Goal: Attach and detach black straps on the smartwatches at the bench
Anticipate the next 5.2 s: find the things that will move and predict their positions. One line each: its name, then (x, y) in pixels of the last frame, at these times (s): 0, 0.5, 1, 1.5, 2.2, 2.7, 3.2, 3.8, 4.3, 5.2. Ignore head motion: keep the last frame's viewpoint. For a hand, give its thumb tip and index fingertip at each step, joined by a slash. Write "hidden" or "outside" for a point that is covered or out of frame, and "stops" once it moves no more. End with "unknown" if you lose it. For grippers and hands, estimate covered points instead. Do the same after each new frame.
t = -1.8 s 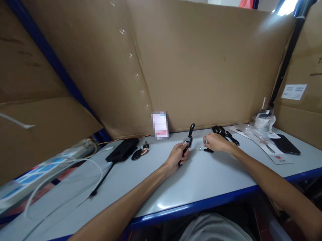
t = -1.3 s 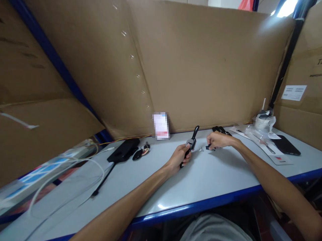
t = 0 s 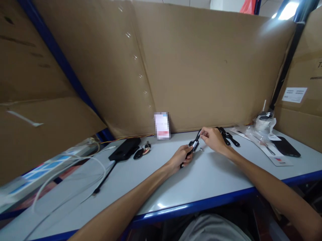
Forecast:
black watch-shaped body with two straps: (194, 145) (193, 143) (194, 144) (195, 149) (194, 153) stops
small silver screw: (202, 150) (202, 151) (206, 152) (195, 144) hidden hidden hidden hidden hidden hidden
left hand: (196, 146)/(190, 151) (195, 144)/(190, 149) (195, 145)/(190, 150) (197, 150)/(193, 153) (196, 152)/(195, 152) stops
right hand: (202, 137)/(200, 137) (202, 153)/(201, 152) (209, 151)/(207, 154) (194, 143)/(194, 144) (196, 146)/(195, 149) (194, 147)/(196, 148) (193, 145)/(193, 146) (194, 145)/(199, 150) (191, 145)/(199, 152) (191, 144)/(198, 152)

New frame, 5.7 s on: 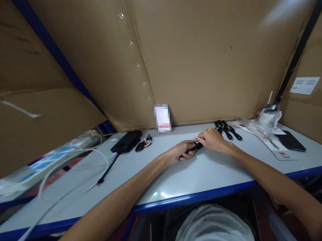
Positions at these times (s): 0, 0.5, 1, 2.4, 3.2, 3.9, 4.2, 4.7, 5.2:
black watch-shaped body with two straps: (197, 145) (197, 145) (197, 146) (195, 133) (195, 134) (196, 137) (193, 133) stops
left hand: (196, 146)/(197, 146) (197, 146)/(197, 146) (197, 146)/(197, 146) (196, 134)/(195, 137) (195, 138)/(195, 135) (198, 139)/(197, 140) (193, 132)/(190, 138) (193, 132)/(192, 136) (193, 132)/(192, 132)
right hand: (195, 138)/(201, 144) (196, 137)/(202, 143) (195, 138)/(201, 145) (193, 133)/(197, 138) (198, 129)/(200, 134) (195, 132)/(198, 138) (205, 121)/(208, 129) (194, 130)/(197, 136) (192, 133)/(193, 138)

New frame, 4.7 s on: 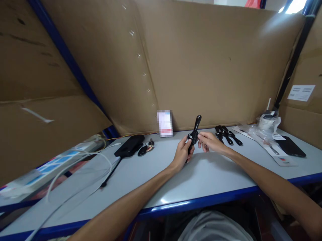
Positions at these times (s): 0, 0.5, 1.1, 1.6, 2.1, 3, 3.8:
left hand: (195, 137)/(193, 141) (195, 137)/(193, 137) (196, 137)/(193, 138) (195, 137)/(193, 139) (200, 141)/(195, 140) (199, 146)/(198, 143) (204, 144)/(201, 142)

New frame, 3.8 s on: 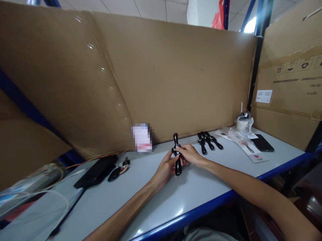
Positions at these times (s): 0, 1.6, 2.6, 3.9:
black watch-shaped body with two straps: (177, 151) hidden (219, 138) (219, 138)
black watch-shaped body with two straps: (202, 142) (202, 142) (201, 142) (182, 157)
left hand: (183, 155)/(181, 153) (179, 157)/(180, 153) (174, 158)/(178, 152) (173, 161)/(179, 157)

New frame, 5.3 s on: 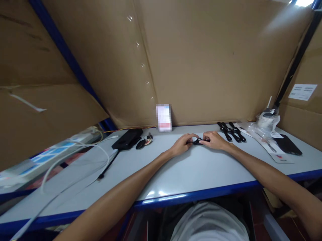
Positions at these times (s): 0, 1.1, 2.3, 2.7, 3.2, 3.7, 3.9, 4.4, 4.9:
right hand: (201, 139)/(205, 141) (207, 138)/(200, 140) (206, 137)/(200, 140) (203, 138)/(197, 142) (199, 138)/(198, 139) stops

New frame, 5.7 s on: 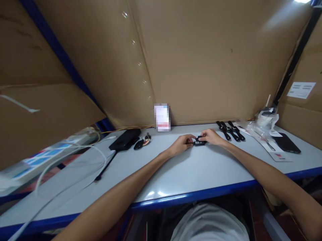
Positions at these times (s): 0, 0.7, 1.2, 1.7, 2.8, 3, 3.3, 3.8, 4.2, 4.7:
black watch-shaped body with two straps: (199, 142) (198, 145) (198, 146) (199, 146) (197, 145) (198, 146) (197, 148) (184, 139) (189, 135) (190, 132)
small shiny metal plate: hidden (197, 142) (207, 131) (204, 135) stops
left hand: (191, 146)/(196, 141) (190, 146)/(196, 139) (189, 147)/(197, 140) (194, 149)/(196, 146) (193, 147)/(196, 143) (194, 149)/(198, 143) (194, 150)/(199, 145) (180, 140)/(180, 136) (188, 139)/(189, 132) (193, 143)/(195, 139)
right hand: (198, 141)/(199, 141) (201, 139)/(201, 140) (209, 127)/(208, 130) (209, 132)/(208, 134) (214, 125)/(214, 127) (221, 120)/(220, 122) (225, 119)/(224, 122) (229, 123)/(227, 125) (220, 132)/(219, 131) (220, 129)/(218, 130)

